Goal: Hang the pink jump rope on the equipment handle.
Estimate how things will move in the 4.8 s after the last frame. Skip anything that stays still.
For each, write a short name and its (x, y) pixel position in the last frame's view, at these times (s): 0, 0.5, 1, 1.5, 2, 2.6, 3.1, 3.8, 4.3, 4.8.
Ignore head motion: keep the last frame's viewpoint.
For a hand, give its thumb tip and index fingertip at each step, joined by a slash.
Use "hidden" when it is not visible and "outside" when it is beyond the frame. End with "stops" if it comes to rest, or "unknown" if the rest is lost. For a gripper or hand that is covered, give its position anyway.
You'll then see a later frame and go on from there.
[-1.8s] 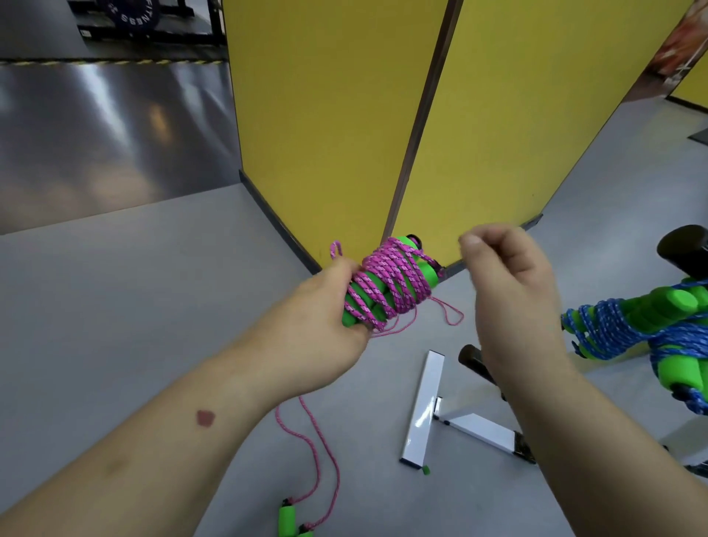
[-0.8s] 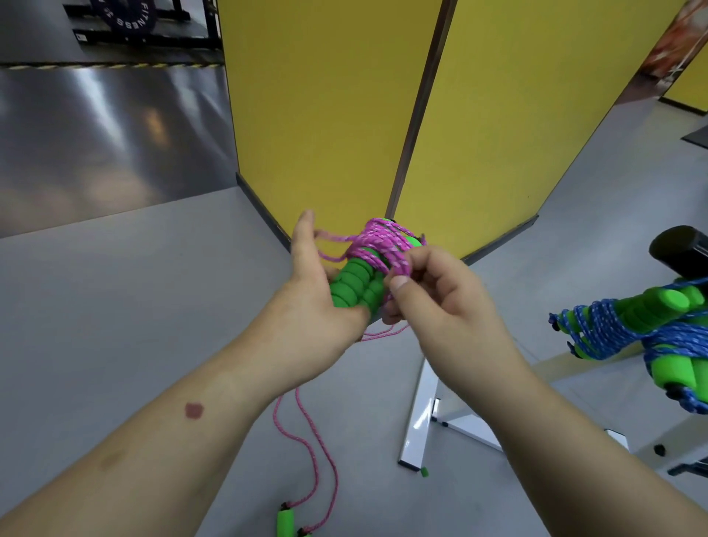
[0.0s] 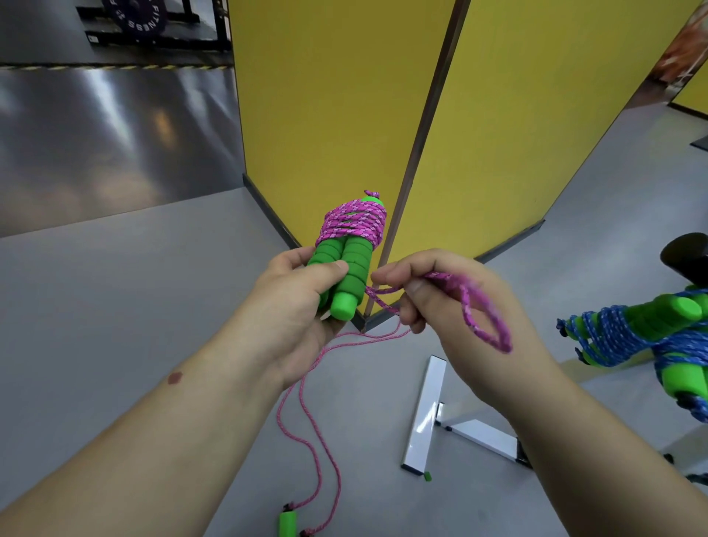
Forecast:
pink and white jump rope with green handles: (348, 246) (349, 245) (339, 250) (378, 261) (407, 278) (360, 266) (443, 389) (381, 245) (376, 262) (383, 297)
left hand: (344, 266)/(331, 250) (355, 265)/(334, 244) (358, 265)/(354, 260) (384, 302)/(360, 227) (413, 320)/(407, 257) (372, 308)/(353, 249) (393, 410)/(449, 351) (366, 269)/(353, 256) (381, 277)/(359, 253) (409, 296)/(419, 316)
right hand: (412, 289)/(387, 289) (402, 282)/(411, 291) (387, 286)/(396, 300) (444, 255)/(459, 257) (504, 230)/(479, 231) (464, 232)/(441, 264) (428, 238)/(408, 260) (421, 280)/(402, 270) (438, 309)/(403, 282) (469, 322)/(411, 298)

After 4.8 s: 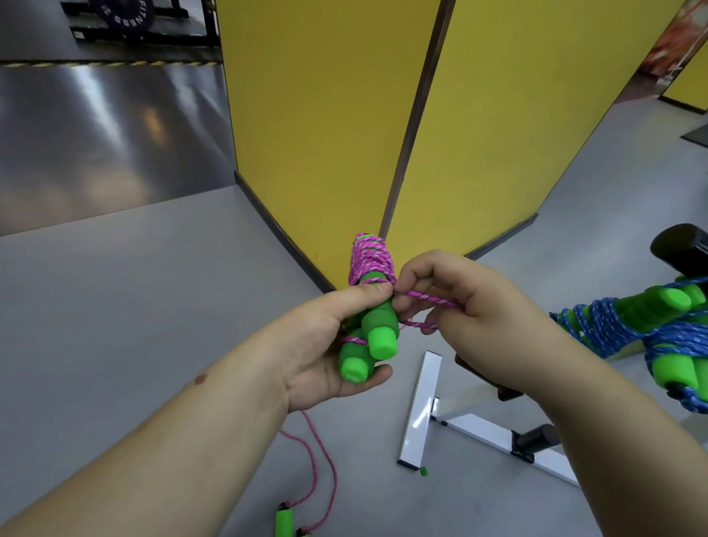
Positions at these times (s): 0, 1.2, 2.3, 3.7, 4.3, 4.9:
pink and white jump rope with green handles: (372, 293) (424, 334) (423, 336) (428, 339) (448, 375) (463, 391)
left hand: (398, 292)/(408, 311) (450, 329)/(451, 344) (445, 330)/(425, 348) (462, 361)/(462, 364) (446, 359)/(444, 353) (468, 385)/(468, 376)
right hand: (459, 317)/(400, 294) (472, 358)/(453, 331) (475, 348)/(465, 329) (475, 345)/(474, 343) (476, 343)/(476, 348) (489, 366)/(486, 365)

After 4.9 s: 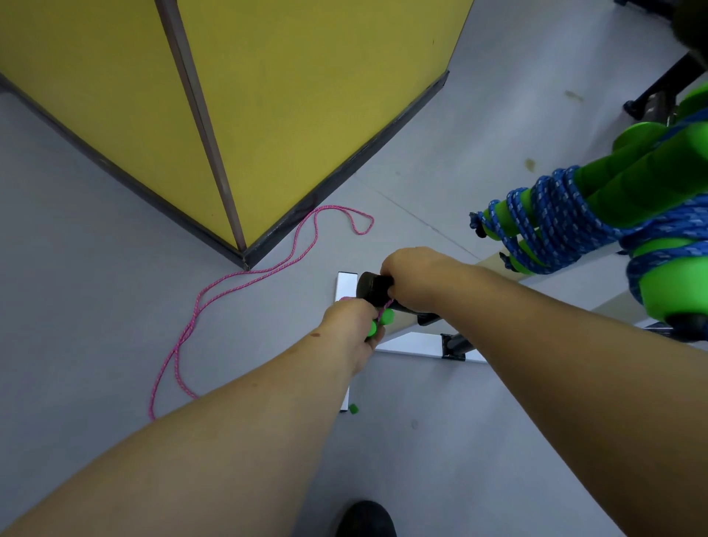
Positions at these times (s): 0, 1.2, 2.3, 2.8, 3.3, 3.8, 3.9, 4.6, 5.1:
pink and white jump rope with green handles: (376, 322) (385, 314) (400, 323) (387, 325) stops
pink and orange jump rope with green handles: (188, 329) (188, 329) (188, 329) (188, 329) (188, 329) (188, 329) (188, 329) outside outside
left hand: (375, 320)/(376, 306) (419, 330)/(412, 311) (394, 353)/(402, 322) (361, 340)/(350, 260) (201, 412)/(179, 313) outside/(105, 481) outside/(114, 493) outside/(199, 516) outside/(200, 516)
right hand: (397, 291)/(395, 289) (434, 307)/(427, 275) (445, 296)/(429, 278) (407, 324)/(400, 274) (247, 390)/(253, 318) outside/(179, 470) outside/(173, 480) outside outside

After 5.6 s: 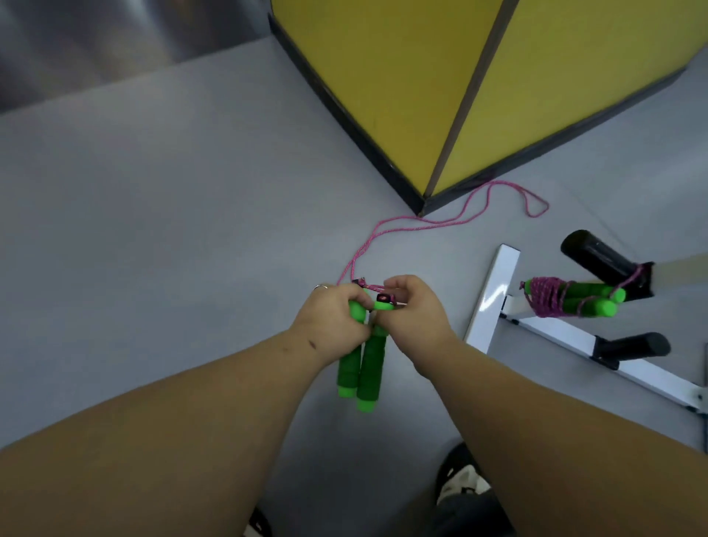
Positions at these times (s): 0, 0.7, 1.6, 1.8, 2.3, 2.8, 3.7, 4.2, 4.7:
pink and orange jump rope with green handles: (365, 343) (597, 93) hidden hidden hidden hidden hidden hidden hidden
left hand: (371, 330)/(375, 312) (642, 157)/(638, 9) unknown
right hand: (376, 319)/(383, 287) (610, 40)/outside unknown

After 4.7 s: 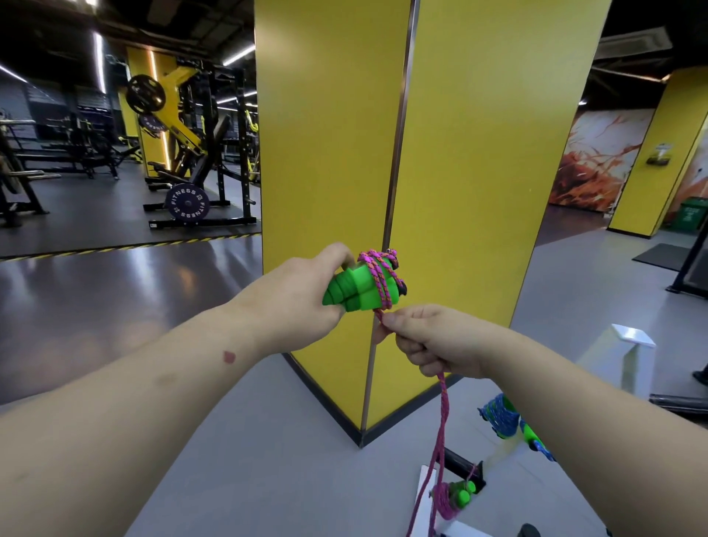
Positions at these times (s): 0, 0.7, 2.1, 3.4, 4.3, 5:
pink and orange jump rope with green handles: (366, 285) (377, 331) (399, 298) (408, 268) (359, 316) (374, 327)
left hand: (338, 302)/(353, 269) (331, 329)/(361, 322) (351, 312)/(384, 278) (376, 289)/(375, 251) (353, 273)/(367, 238) (392, 295)/(382, 244)
right hand: (382, 318)/(375, 343) (379, 293)/(387, 295) (406, 306)/(414, 311) (378, 306)/(383, 325) (371, 283)/(375, 289) (381, 253)/(390, 242)

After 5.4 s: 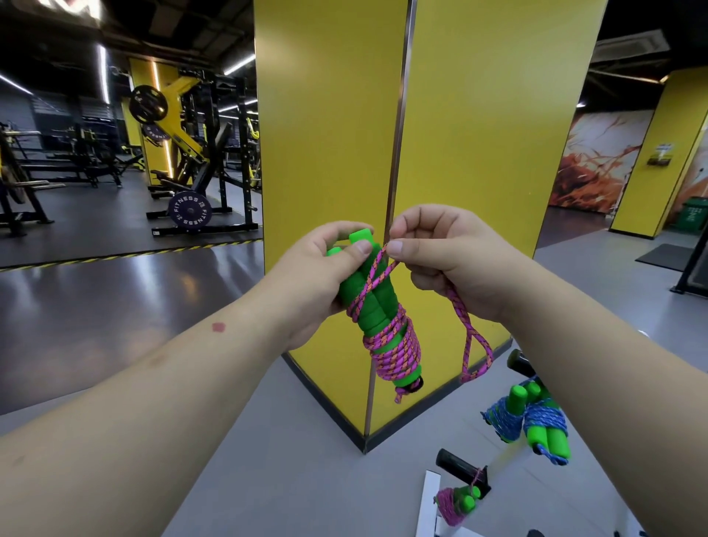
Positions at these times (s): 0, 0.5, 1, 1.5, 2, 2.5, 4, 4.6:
pink and orange jump rope with green handles: (382, 319) (399, 286) (360, 253) (345, 250) (348, 247) (358, 270) (350, 263) (374, 283)
left hand: (367, 245)/(375, 235) (349, 214)/(361, 209) (317, 207)/(299, 209) (324, 211)/(295, 213) (333, 234)/(314, 223) (358, 249)/(361, 254) (350, 273)/(349, 255) (355, 271)/(357, 268)
right hand: (390, 250)/(396, 240) (402, 255)/(395, 275) (375, 305)/(364, 316) (379, 290)/(340, 280) (387, 282)/(334, 289) (388, 239)/(364, 229) (361, 262)/(351, 276) (401, 239)/(389, 238)

